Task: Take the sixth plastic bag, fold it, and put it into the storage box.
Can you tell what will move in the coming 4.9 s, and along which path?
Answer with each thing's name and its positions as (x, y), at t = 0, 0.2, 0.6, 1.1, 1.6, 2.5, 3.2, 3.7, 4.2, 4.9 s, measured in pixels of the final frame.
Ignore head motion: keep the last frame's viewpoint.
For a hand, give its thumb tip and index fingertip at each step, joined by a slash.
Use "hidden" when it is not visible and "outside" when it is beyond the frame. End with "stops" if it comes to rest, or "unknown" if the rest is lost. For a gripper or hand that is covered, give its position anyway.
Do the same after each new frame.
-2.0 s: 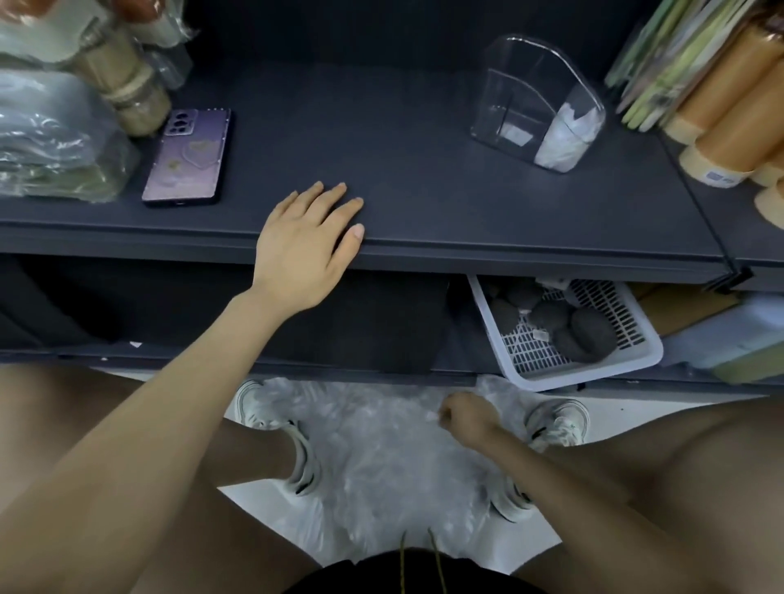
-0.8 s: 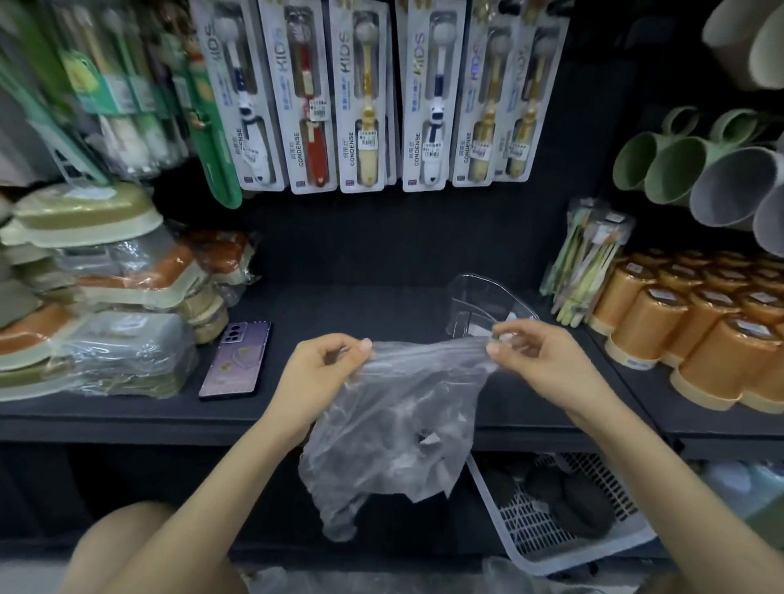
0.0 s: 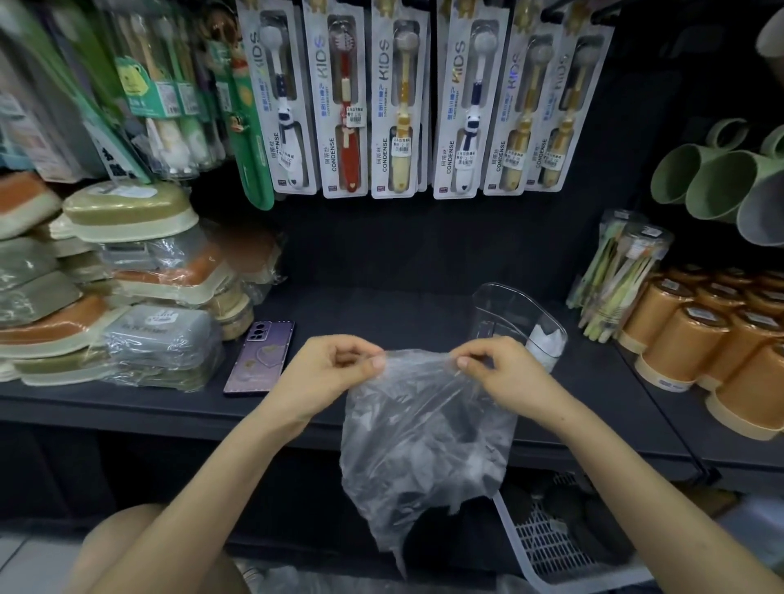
translucent plastic bag: (423, 441) (408, 443) (405, 446) (422, 465) (405, 445) (375, 404) (339, 391) (350, 388) (402, 371) (396, 364)
left hand: (389, 362)/(389, 358) (406, 351)/(404, 363) (376, 343)/(390, 338) (393, 376)/(390, 390) (368, 365)/(367, 380) (358, 298)/(363, 311) (300, 303)/(314, 306) (292, 303)/(295, 303) (339, 289)/(343, 303) (330, 383)/(312, 378)
right hand: (454, 359)/(438, 357) (409, 362)/(409, 320) (423, 359)/(416, 355) (446, 369)/(432, 344) (452, 329)/(442, 346) (469, 384)/(451, 369) (370, 383)/(376, 368) (464, 356)/(469, 361) (500, 307)/(510, 303) (466, 396)/(467, 395)

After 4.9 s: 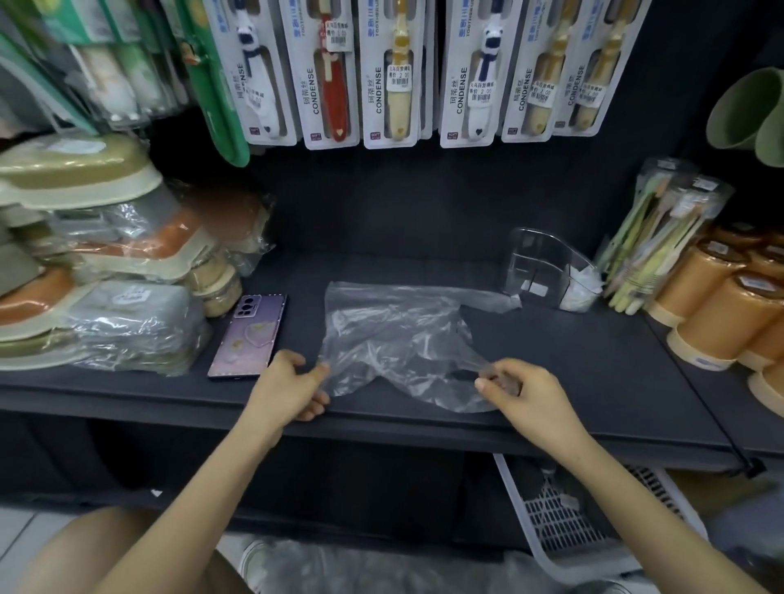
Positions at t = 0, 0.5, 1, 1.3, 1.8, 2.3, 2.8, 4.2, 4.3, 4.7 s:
translucent plastic bag: (398, 343) (414, 334) (411, 347) (413, 343) (397, 364) (395, 347) (409, 353) (412, 356) stops
left hand: (324, 364)/(306, 359) (311, 365)/(315, 349) (369, 351)/(360, 341) (387, 392)/(382, 343) (375, 304)/(363, 281) (382, 330)/(370, 301) (379, 373)/(369, 332) (354, 340)/(348, 336) (367, 343)/(362, 338) (381, 350)/(375, 310)
right hand: (476, 379)/(478, 377) (537, 378)/(530, 361) (449, 353)/(448, 321) (461, 402)/(451, 357) (383, 307)/(396, 282) (399, 336)/(413, 319) (429, 431)/(439, 385) (431, 327)/(427, 336) (432, 324)/(427, 334) (438, 320)/(430, 331)

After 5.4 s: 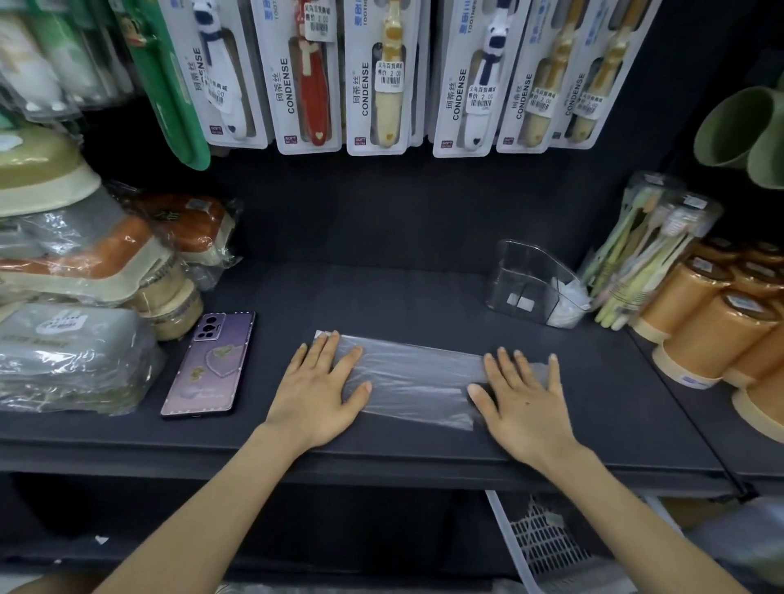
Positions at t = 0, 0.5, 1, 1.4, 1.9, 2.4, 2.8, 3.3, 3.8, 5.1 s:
translucent plastic bag: (416, 382) (414, 382) (413, 380) (435, 409) (423, 398) (428, 396) (438, 399) (431, 400) (453, 404) (446, 399)
left hand: (366, 381)/(359, 336) (370, 380)/(358, 336) (371, 371)/(347, 324) (357, 431)/(357, 405) (349, 368)/(348, 380) (350, 365)/(329, 342) (396, 384)/(385, 352) (404, 399)/(393, 348) (404, 400)/(392, 348) (479, 429)/(474, 405)
right hand: (478, 385)/(484, 347) (454, 397)/(461, 359) (464, 422)/(461, 434) (476, 425)/(478, 438) (464, 372)/(473, 398) (466, 383)/(472, 396) (467, 382)/(474, 397) (454, 373)/(451, 350) (515, 411)/(508, 369) (501, 378)/(499, 400)

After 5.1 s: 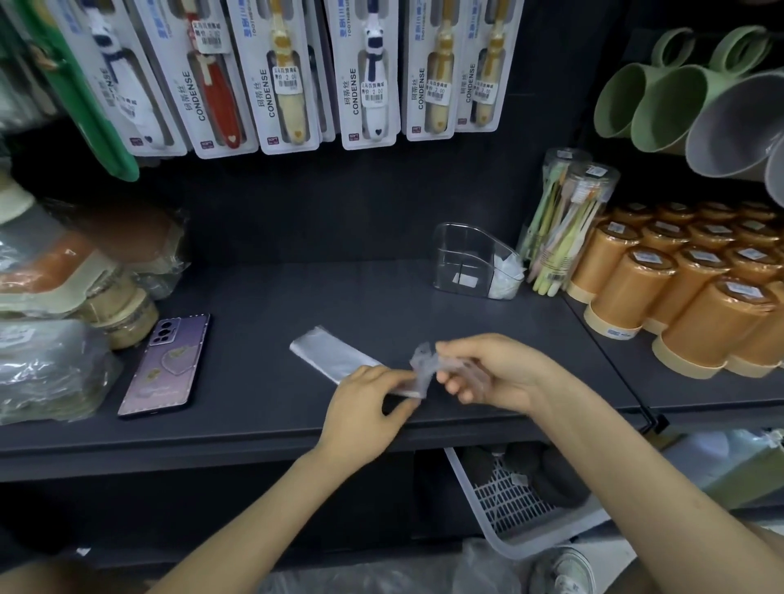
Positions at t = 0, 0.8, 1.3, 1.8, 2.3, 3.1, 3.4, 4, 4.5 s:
translucent plastic bag: (386, 371) (362, 353) (372, 368) (396, 364) (395, 374) (408, 372) stops
left hand: (419, 395)/(416, 375) (375, 356)/(374, 352) (350, 334)/(345, 324) (368, 322)/(365, 328) (360, 323)/(355, 329) (396, 377)/(405, 348) (396, 377)/(403, 346) (392, 370)/(406, 339) (396, 364)/(400, 330)
right hand: (430, 345)/(428, 364) (392, 358)/(393, 368) (400, 385)/(410, 396) (427, 375)/(428, 379) (431, 380)/(433, 377) (446, 357)/(441, 349) (431, 387)/(442, 364) (449, 392)/(442, 375) (427, 405)/(434, 358)

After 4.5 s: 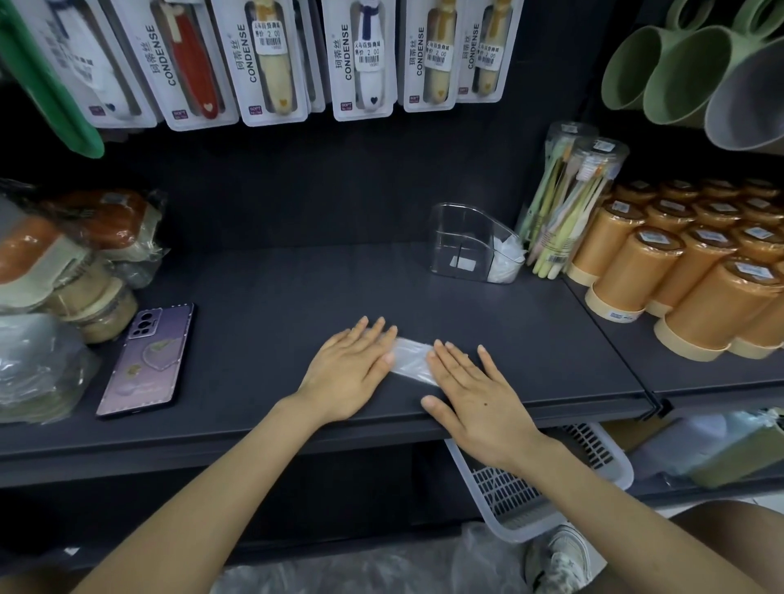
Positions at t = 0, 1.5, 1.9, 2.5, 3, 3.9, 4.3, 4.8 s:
translucent plastic bag: (409, 359) (410, 358) (403, 346) (403, 338) (410, 347) (402, 379) (435, 313) (510, 289)
left hand: (394, 353)/(396, 317) (369, 359)/(383, 327) (372, 335)/(364, 287) (404, 333)/(411, 329) (400, 347)/(405, 332) (411, 344)/(402, 344) (434, 330)/(421, 311) (458, 239)/(427, 221)
right hand: (428, 396)/(433, 345) (455, 363)/(465, 382) (452, 344)/(459, 348) (436, 318)/(441, 291) (422, 348)/(417, 334) (417, 342)/(414, 352) (454, 296)/(456, 290) (518, 283)/(519, 291)

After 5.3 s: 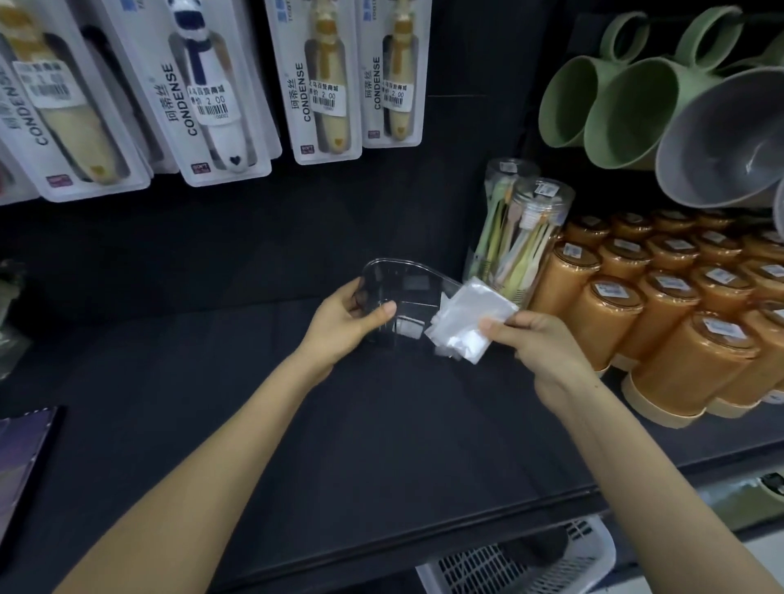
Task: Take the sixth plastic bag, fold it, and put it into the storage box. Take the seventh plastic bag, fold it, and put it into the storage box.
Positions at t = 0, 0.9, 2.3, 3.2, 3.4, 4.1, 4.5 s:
translucent plastic bag: (469, 320) (408, 369) (394, 354) stops
clear plastic storage box: (410, 304) (388, 360) (397, 338) stops
left hand: (392, 310)/(389, 286) (379, 403)/(341, 329) (367, 340)/(362, 313) (208, 565)/(222, 505) (209, 564)/(222, 502) outside/(226, 539) outside/(172, 553)
right hand: (476, 323)/(477, 324) (401, 356)/(413, 336) (450, 459)/(465, 431) outside outside outside outside/(216, 574)

